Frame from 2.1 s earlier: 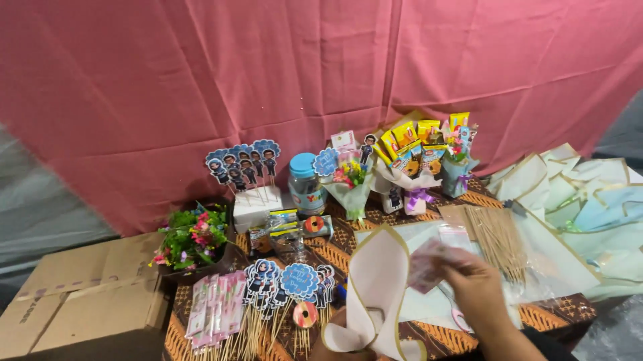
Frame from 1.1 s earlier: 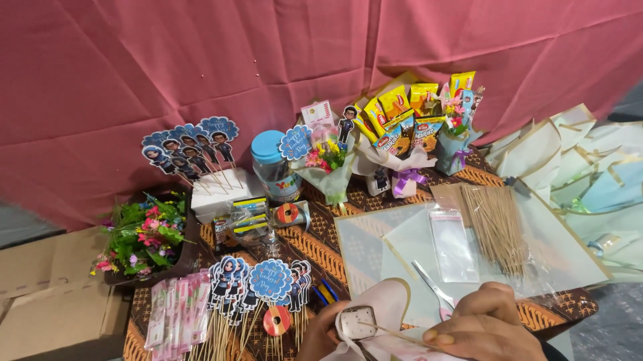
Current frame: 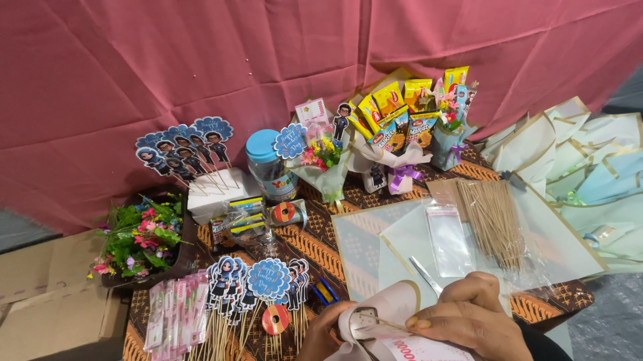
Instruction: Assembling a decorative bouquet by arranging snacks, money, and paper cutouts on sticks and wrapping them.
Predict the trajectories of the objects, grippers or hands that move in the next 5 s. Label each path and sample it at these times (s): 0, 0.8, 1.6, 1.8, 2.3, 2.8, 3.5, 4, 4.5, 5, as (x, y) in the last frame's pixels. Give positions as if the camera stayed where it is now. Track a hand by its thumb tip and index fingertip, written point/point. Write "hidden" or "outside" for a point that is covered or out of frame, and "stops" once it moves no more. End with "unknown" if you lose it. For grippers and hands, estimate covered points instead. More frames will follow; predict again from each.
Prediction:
white gold-edged bouquet wrapper: (372, 321) (371, 321) (375, 321) (376, 319) (375, 320) (373, 313) (370, 305) (133, 308) (126, 321) (141, 318)
pink banknote on a stick: (417, 348) (416, 334) (399, 269) (400, 270) (394, 272) (397, 260) (385, 248) (35, 261) (41, 266) (65, 254)
left hand: (365, 345)/(363, 311) (366, 343)/(365, 312) (355, 350)/(365, 317) (357, 349)/(363, 315) (356, 350)/(365, 314) (358, 343)/(366, 316) (357, 338)/(348, 310) (203, 321)/(182, 299) (185, 342)/(169, 325) (193, 341)/(184, 324)
right hand: (434, 350)/(414, 330) (418, 335)/(405, 314) (409, 266)/(408, 257) (404, 267)/(405, 261) (399, 266)/(399, 261) (410, 245)/(414, 233) (407, 240)/(421, 201) (338, 288)/(331, 274) (265, 286)/(280, 246) (261, 288)/(276, 245)

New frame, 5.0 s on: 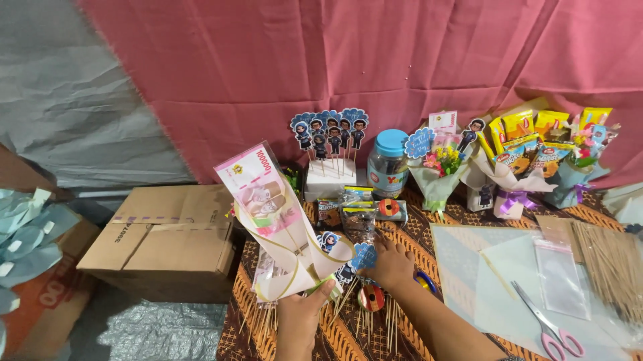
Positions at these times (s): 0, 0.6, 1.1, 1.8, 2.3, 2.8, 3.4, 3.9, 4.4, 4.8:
white gold-edged bouquet wrapper: (291, 255) (293, 252) (364, 290) (459, 310) (465, 317) (465, 318) stops
pink banknote on a stick: (256, 189) (259, 186) (356, 232) (472, 281) (481, 280) (484, 283) (484, 284) (486, 286) stops
blue scalloped greeting topper on a stick: (363, 257) (369, 256) (535, 239) (602, 338) (589, 321) (593, 319) (596, 316) (593, 319) (592, 316) (595, 307)
left hand: (331, 285)/(317, 272) (328, 283)/(319, 274) (370, 305)/(360, 277) (457, 322)/(451, 295) (457, 329)/(452, 298) (461, 335)/(455, 301) (461, 335)/(457, 301) (458, 329)/(457, 301) (453, 322)/(454, 302) (457, 330)/(456, 302)
right hand: (359, 272)/(379, 239) (370, 267)/(383, 245) (543, 247)/(545, 227) (634, 348)/(626, 341) (608, 336)/(605, 317) (609, 336)/(616, 313) (607, 324)/(620, 308) (604, 330)/(616, 313) (604, 327)/(618, 308) (600, 316)/(621, 298)

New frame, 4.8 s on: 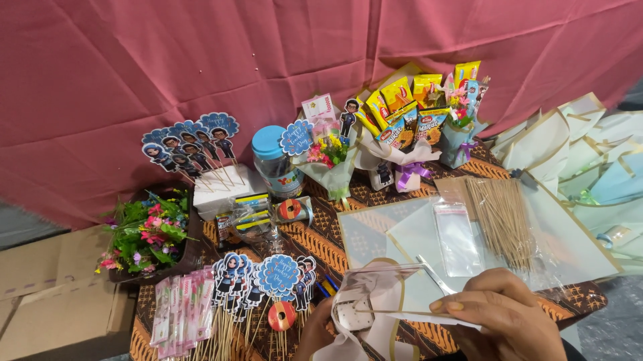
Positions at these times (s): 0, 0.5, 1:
white gold-edged bouquet wrapper: (364, 317) (364, 314) (372, 297)
pink banknote on a stick: (380, 277) (375, 256) (381, 237)
blue scalloped greeting topper on a stick: (432, 317) (437, 264) (423, 238)
left hand: (354, 330)/(353, 298) (362, 346)/(358, 296) (358, 338)/(357, 310)
right hand: (441, 322)/(451, 305) (446, 271)/(453, 263) (434, 237)/(435, 231)

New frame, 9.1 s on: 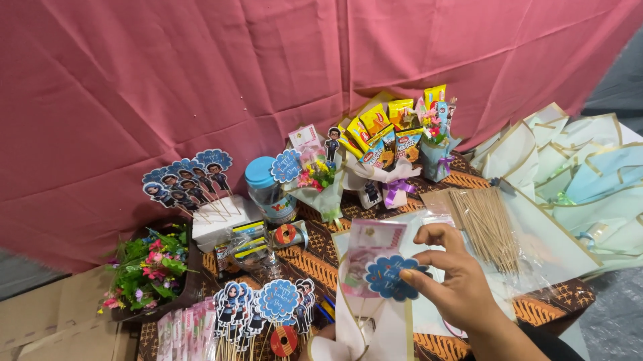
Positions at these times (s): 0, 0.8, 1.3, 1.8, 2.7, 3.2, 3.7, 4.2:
white gold-edged bouquet wrapper: (370, 323) (354, 334) (352, 333) (351, 332) (367, 335) (350, 333) (354, 332) (357, 333)
pink banknote on a stick: (370, 253) (359, 292) (356, 293) (352, 294) (385, 275) (335, 281) (349, 280) (356, 280)
blue scalloped greeting topper on a stick: (397, 277) (507, 299) (433, 318) (433, 308) (427, 286) stops
right hand: (404, 277)/(407, 276) (522, 298)/(522, 293) (443, 317)/(446, 312) (448, 306)/(447, 301) (432, 292)/(433, 282) (437, 286)/(436, 278) (439, 291)/(440, 283) (434, 290)/(436, 281)

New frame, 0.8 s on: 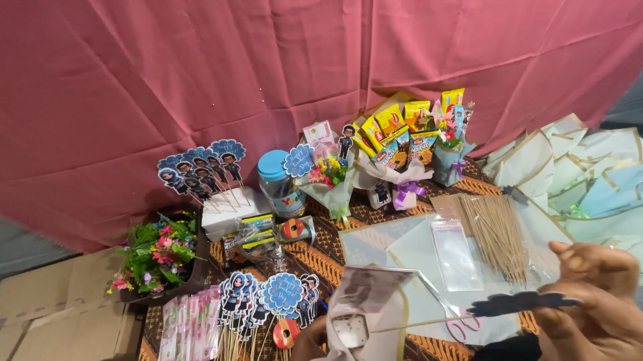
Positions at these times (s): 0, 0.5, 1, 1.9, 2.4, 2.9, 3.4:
white gold-edged bouquet wrapper: (360, 331) (359, 330) (357, 329) (373, 332) (355, 329) (360, 329) (363, 330)
pink banknote on a stick: (367, 289) (363, 290) (359, 291) (393, 273) (342, 277) (357, 277) (363, 277)
blue scalloped greeting topper on a stick: (522, 303) (446, 319) (446, 308) (439, 287) stops
right hand: (538, 303)/(539, 298) (457, 318)/(459, 313) (461, 308)/(461, 302) (445, 293)/(446, 282) (450, 287)/(449, 279) (452, 292)/(453, 284) (447, 291)/(449, 282)

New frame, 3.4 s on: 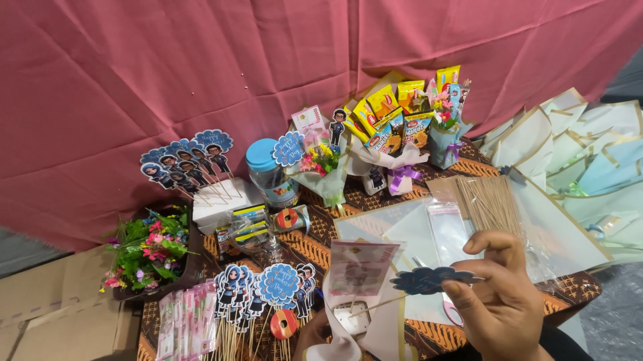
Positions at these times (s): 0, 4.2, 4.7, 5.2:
white gold-edged bouquet wrapper: (360, 321) hidden hidden (333, 360)
pink banknote on a stick: (360, 268) hidden hidden (331, 286)
blue scalloped greeting topper on a stick: (434, 280) (381, 264) (354, 305) (363, 332)
right hand: (445, 284)/(447, 274) (393, 260)/(392, 256) (366, 305)/(370, 307) (375, 334)/(376, 332)

